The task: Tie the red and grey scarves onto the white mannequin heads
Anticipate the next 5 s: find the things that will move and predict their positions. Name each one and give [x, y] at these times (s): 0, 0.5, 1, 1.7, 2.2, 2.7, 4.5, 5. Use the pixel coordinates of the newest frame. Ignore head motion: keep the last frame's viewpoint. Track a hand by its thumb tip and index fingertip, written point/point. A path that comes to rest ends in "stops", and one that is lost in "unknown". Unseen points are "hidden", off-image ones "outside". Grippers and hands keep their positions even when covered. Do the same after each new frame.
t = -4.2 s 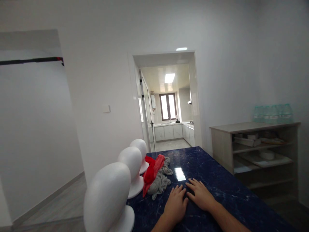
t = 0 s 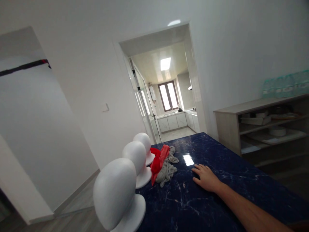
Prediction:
white mannequin head: [117, 195] [117, 195] [149, 177] [188, 155] stops
bright red scarf: [156, 160] [156, 160] [156, 160] [156, 160] [156, 160] [156, 160] [210, 136] [227, 133]
right hand: [193, 178]/[192, 170] [193, 179]/[191, 169] [194, 167]/[191, 163] [195, 170]/[195, 156] [196, 171]/[195, 157] [209, 165]/[205, 156] [178, 158]/[179, 150] [228, 137]/[224, 136]

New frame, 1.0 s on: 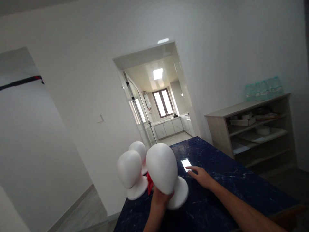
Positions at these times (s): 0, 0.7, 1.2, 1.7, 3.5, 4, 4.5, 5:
white mannequin head: [145, 185] [181, 160] stops
bright red scarf: [149, 180] [149, 180] [149, 180] [149, 180] [194, 142] [209, 137] [207, 129] [202, 159]
right hand: [188, 172]/[185, 168] [190, 174]/[189, 160] [191, 176]/[189, 162] [203, 168]/[199, 160] [168, 164]/[170, 157] [212, 140]/[210, 140] [216, 131]/[216, 134] [198, 153]/[199, 153]

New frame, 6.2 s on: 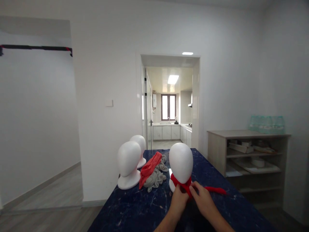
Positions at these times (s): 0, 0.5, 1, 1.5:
bright red scarf: [185, 186] [186, 188] [185, 190] [189, 194]
left hand: [193, 191]/[189, 183] [189, 191]/[186, 183] [185, 187]/[182, 184] [187, 192]/[182, 183]
right hand: [191, 186]/[190, 189] [192, 190]/[191, 189] [191, 202]/[183, 195] [200, 217]/[197, 209]

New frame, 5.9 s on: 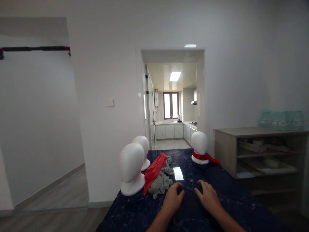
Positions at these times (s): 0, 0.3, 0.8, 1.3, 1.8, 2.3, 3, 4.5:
white mannequin head: [132, 168] [132, 168] [131, 167] [137, 161] [187, 176] [187, 178] stops
coral red scarf: [154, 170] [154, 170] [154, 170] [154, 170] [154, 170] [154, 170] [154, 170] [154, 158]
left hand: [182, 191]/[183, 185] [153, 189]/[149, 197] [137, 178]/[130, 172] [145, 174]/[137, 164] [193, 193]/[181, 178] [195, 199]/[182, 179] [177, 214]/[182, 185] [155, 125]/[153, 129]
right hand: [196, 185]/[197, 181] [200, 185]/[200, 187] [203, 183]/[203, 185] [198, 180]/[196, 181] [198, 187]/[191, 183] [198, 190]/[191, 187] [200, 194]/[190, 187] [203, 180]/[201, 172]

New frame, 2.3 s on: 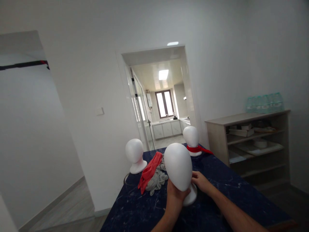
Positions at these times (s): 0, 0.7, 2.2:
coral red scarf: [150, 171] [150, 171] [142, 159]
left hand: [188, 189]/[175, 174] [172, 206]/[175, 179] [140, 128]/[139, 131]
right hand: [190, 181]/[184, 179] [192, 184]/[183, 179] [195, 171]/[193, 164]

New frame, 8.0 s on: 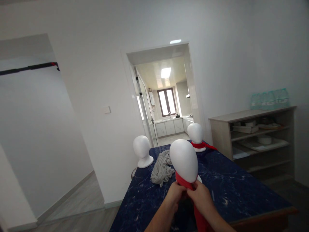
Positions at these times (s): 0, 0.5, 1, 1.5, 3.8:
left hand: [190, 190]/[190, 185] [188, 187]/[190, 182] [188, 189]/[190, 185] [182, 188]/[183, 182] [190, 197]/[181, 174]
right hand: [188, 189]/[185, 181] [195, 186]/[192, 181] stops

